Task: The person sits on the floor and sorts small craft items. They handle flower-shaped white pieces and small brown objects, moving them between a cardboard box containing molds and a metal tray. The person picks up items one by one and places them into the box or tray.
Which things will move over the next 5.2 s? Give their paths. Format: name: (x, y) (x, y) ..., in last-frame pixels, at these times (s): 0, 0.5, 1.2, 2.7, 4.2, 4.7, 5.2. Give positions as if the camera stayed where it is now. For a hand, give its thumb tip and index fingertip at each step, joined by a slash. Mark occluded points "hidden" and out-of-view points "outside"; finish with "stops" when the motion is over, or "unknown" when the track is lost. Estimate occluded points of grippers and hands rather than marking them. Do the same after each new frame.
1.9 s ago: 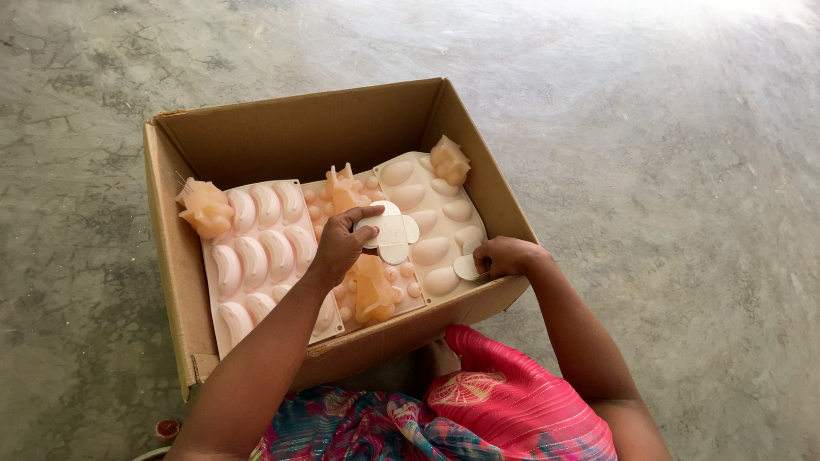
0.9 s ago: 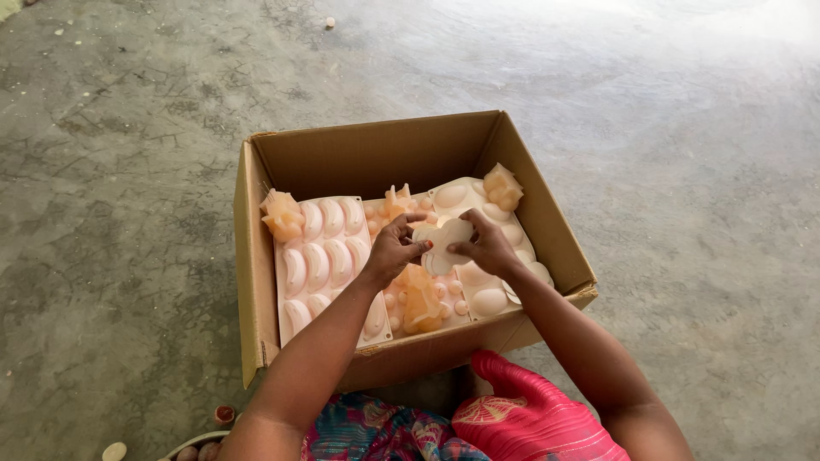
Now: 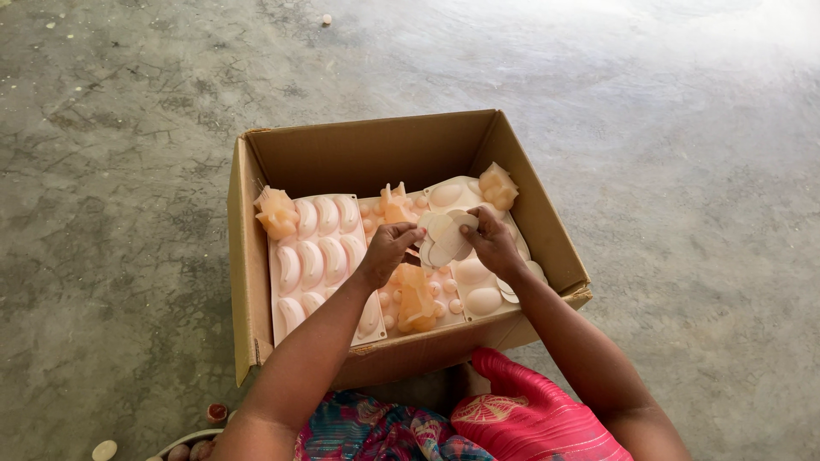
white flower-shaped paper cutout: (439, 238) (440, 238) (440, 237) (437, 236) (427, 264) (424, 262) (412, 205)
left hand: (422, 229)/(429, 235) (425, 232)/(425, 238) (415, 221)/(421, 236) (428, 241)/(431, 242) (425, 252)/(421, 252) (420, 255)/(431, 214) (402, 225)/(408, 196)
right hand: (462, 226)/(463, 222) (463, 226)/(464, 211) (467, 225)/(467, 210) (474, 212)/(475, 202) (473, 213)/(470, 214) (470, 212)/(467, 212) (465, 216)/(464, 217)

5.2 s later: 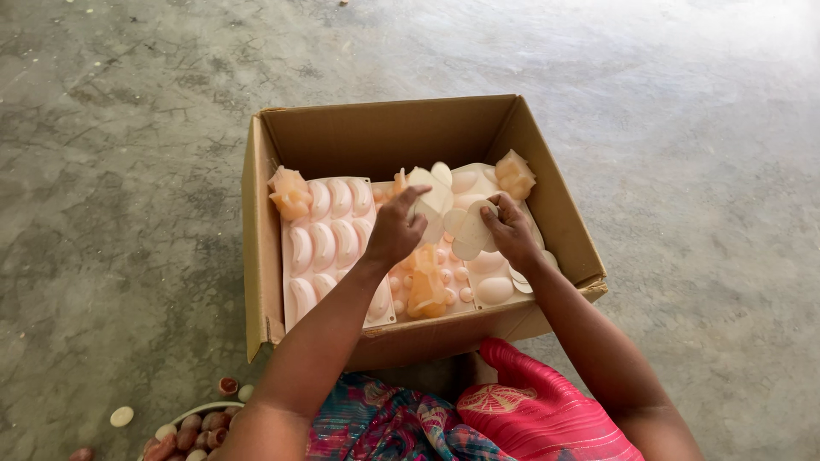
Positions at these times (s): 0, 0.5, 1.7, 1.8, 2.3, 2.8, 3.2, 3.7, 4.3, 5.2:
white flower-shaped paper cutout: (430, 195) (355, 154) (361, 188) (382, 202) (427, 202) (414, 219) (413, 223) (405, 230) (406, 219) (449, 175)
white flower-shaped paper cutout: (470, 229) (384, 263) hidden hidden hidden hidden hidden hidden hidden hidden
left hand: (419, 215)/(427, 185) (358, 179)/(345, 159) (358, 215)/(330, 182) (377, 220)/(355, 182) (383, 210)/(380, 188) (386, 207)/(397, 200) (407, 222)/(405, 201) (399, 226)/(402, 208) (404, 219)/(400, 205) (390, 215)/(376, 187)
right hand: (483, 208)/(482, 209) (388, 239)/(389, 236) (443, 172)/(427, 175) (452, 173)/(441, 171) (448, 189)/(446, 183) (426, 208)/(427, 202) (425, 210)/(426, 193) (418, 213)/(417, 214) (423, 206)/(423, 208) (463, 181)/(464, 184)

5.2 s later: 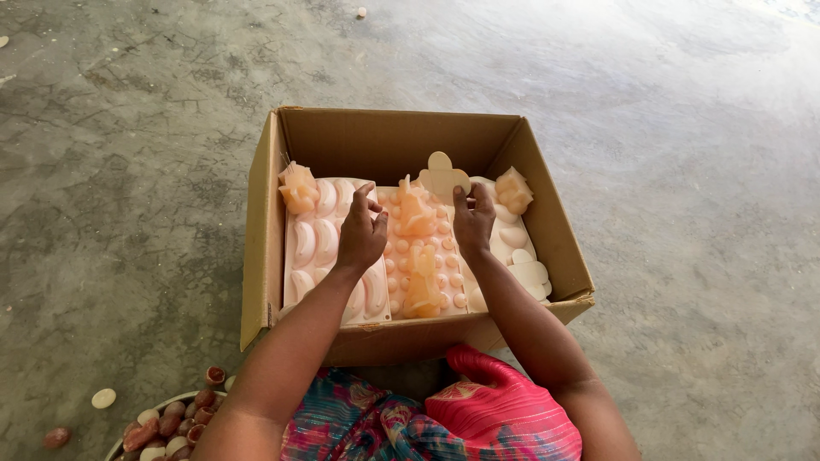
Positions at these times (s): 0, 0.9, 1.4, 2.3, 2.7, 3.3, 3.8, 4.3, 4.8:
white flower-shaped paper cutout: (443, 181) (406, 206) (403, 209) (379, 196) (392, 198) (403, 201) (405, 198) (458, 165) (427, 207)
left hand: (384, 215)/(372, 187) (393, 217)/(377, 183) (389, 217)/(378, 184) (369, 205)/(357, 177) (381, 207)/(368, 184) (392, 212)/(373, 193) (390, 214)/(377, 194) (387, 213)/(377, 193) (388, 218)/(383, 198)
right hand: (456, 188)/(457, 191) (421, 206)/(424, 201) (418, 210)/(419, 204) (420, 210)/(427, 192) (413, 221)/(415, 219) (419, 215)/(419, 215) (421, 212)/(421, 213) (469, 185)/(467, 182) (448, 202)/(442, 195)

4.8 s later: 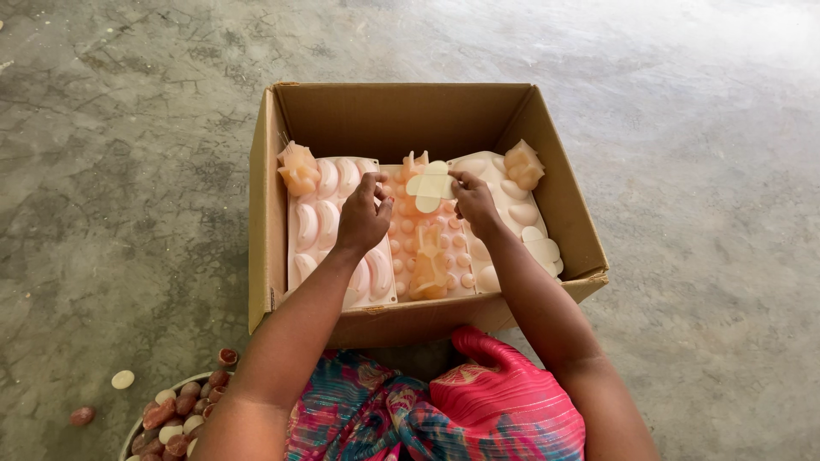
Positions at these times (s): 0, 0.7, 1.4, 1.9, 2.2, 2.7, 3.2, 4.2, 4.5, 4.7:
white flower-shaped paper cutout: (432, 187) (429, 195) (426, 195) (432, 180) (425, 195) (424, 203) (421, 202) (420, 209) stops
left hand: (390, 200)/(384, 180) (420, 235)/(412, 230) (416, 255)/(423, 243) (417, 245)/(420, 234) (414, 247)/(420, 229) (395, 223)/(394, 200) (387, 217)/(386, 189) outside outside outside
right hand: (453, 181)/(446, 174) (451, 189)/(443, 186) (450, 187)/(443, 183) (458, 177)/(450, 171) (450, 186)/(438, 183) (447, 192)/(438, 187) (449, 193)/(443, 182) (304, 432)/(273, 411) outside/(264, 445) outside/(269, 450)

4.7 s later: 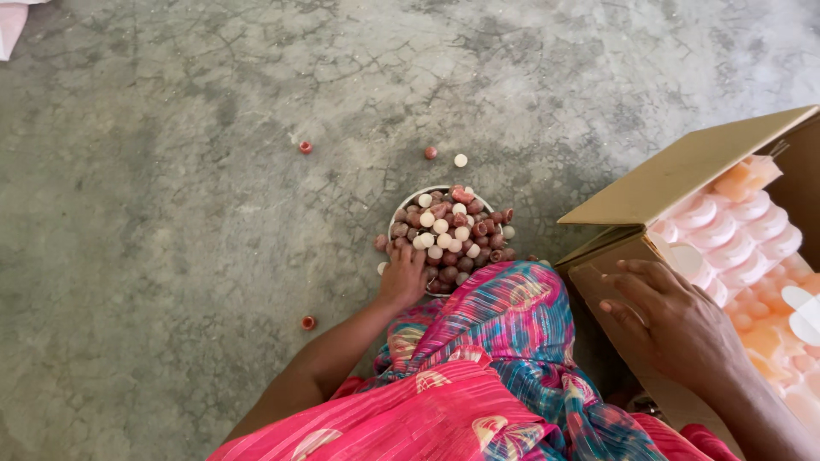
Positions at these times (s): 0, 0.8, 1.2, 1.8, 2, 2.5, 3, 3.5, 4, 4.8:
heap of small brown cups and white discs: (447, 237) (452, 231) (452, 231) (429, 223) (429, 223) (436, 230) (451, 232) stops
small white disc: hidden hidden hidden hidden hidden (384, 213) (269, 205) stops
left hand: (425, 276)/(422, 255) (465, 244)/(469, 219) (458, 250)/(463, 221) (298, 321)/(282, 305) (287, 324)/(271, 306) (297, 323)/(277, 306) (413, 309)/(395, 273) (455, 299)/(447, 252) (454, 300)/(452, 265) (404, 266)/(400, 258)
right hand: (609, 309)/(611, 282) (622, 316)/(620, 289) (611, 310)/(609, 282) (495, 214)/(472, 181) (468, 237)/(441, 196) (442, 253)/(433, 218) (479, 297)/(470, 269) (563, 395)/(579, 372) (583, 389)/(595, 371) (497, 314)/(496, 309)

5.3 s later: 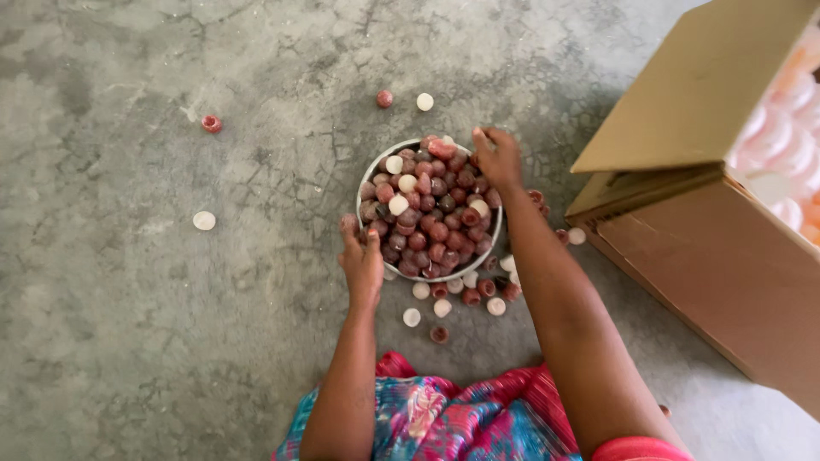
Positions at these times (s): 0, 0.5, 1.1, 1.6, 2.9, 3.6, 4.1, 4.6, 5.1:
round metal tray: (429, 210) (434, 194) (484, 236) (649, 218) (768, 175) stops
heap of small brown cups and white discs: (429, 207) (435, 198) (480, 286) (536, 354) (536, 354) (486, 304) (470, 259) stops
small red cup: (211, 124) (211, 124) (211, 124) (211, 124) (211, 124) (211, 124) (211, 124) (185, 185) hidden
left hand: (374, 229)/(349, 216) (368, 228)/(364, 208) (384, 250)/(405, 232) (410, 258)/(426, 240) (390, 257)/(391, 251) (356, 236)/(357, 232) (325, 234)/(331, 228) (271, 251)/(270, 249) (340, 239)/(336, 232)
right hand: (477, 133)/(483, 134) (497, 138)/(488, 148) (565, 239)/(575, 226) (765, 274)/(811, 296) (640, 357)/(662, 348) (555, 280)/(551, 258) (388, 102)/(400, 80) (193, 206)/(178, 181) (374, 300)/(369, 273)

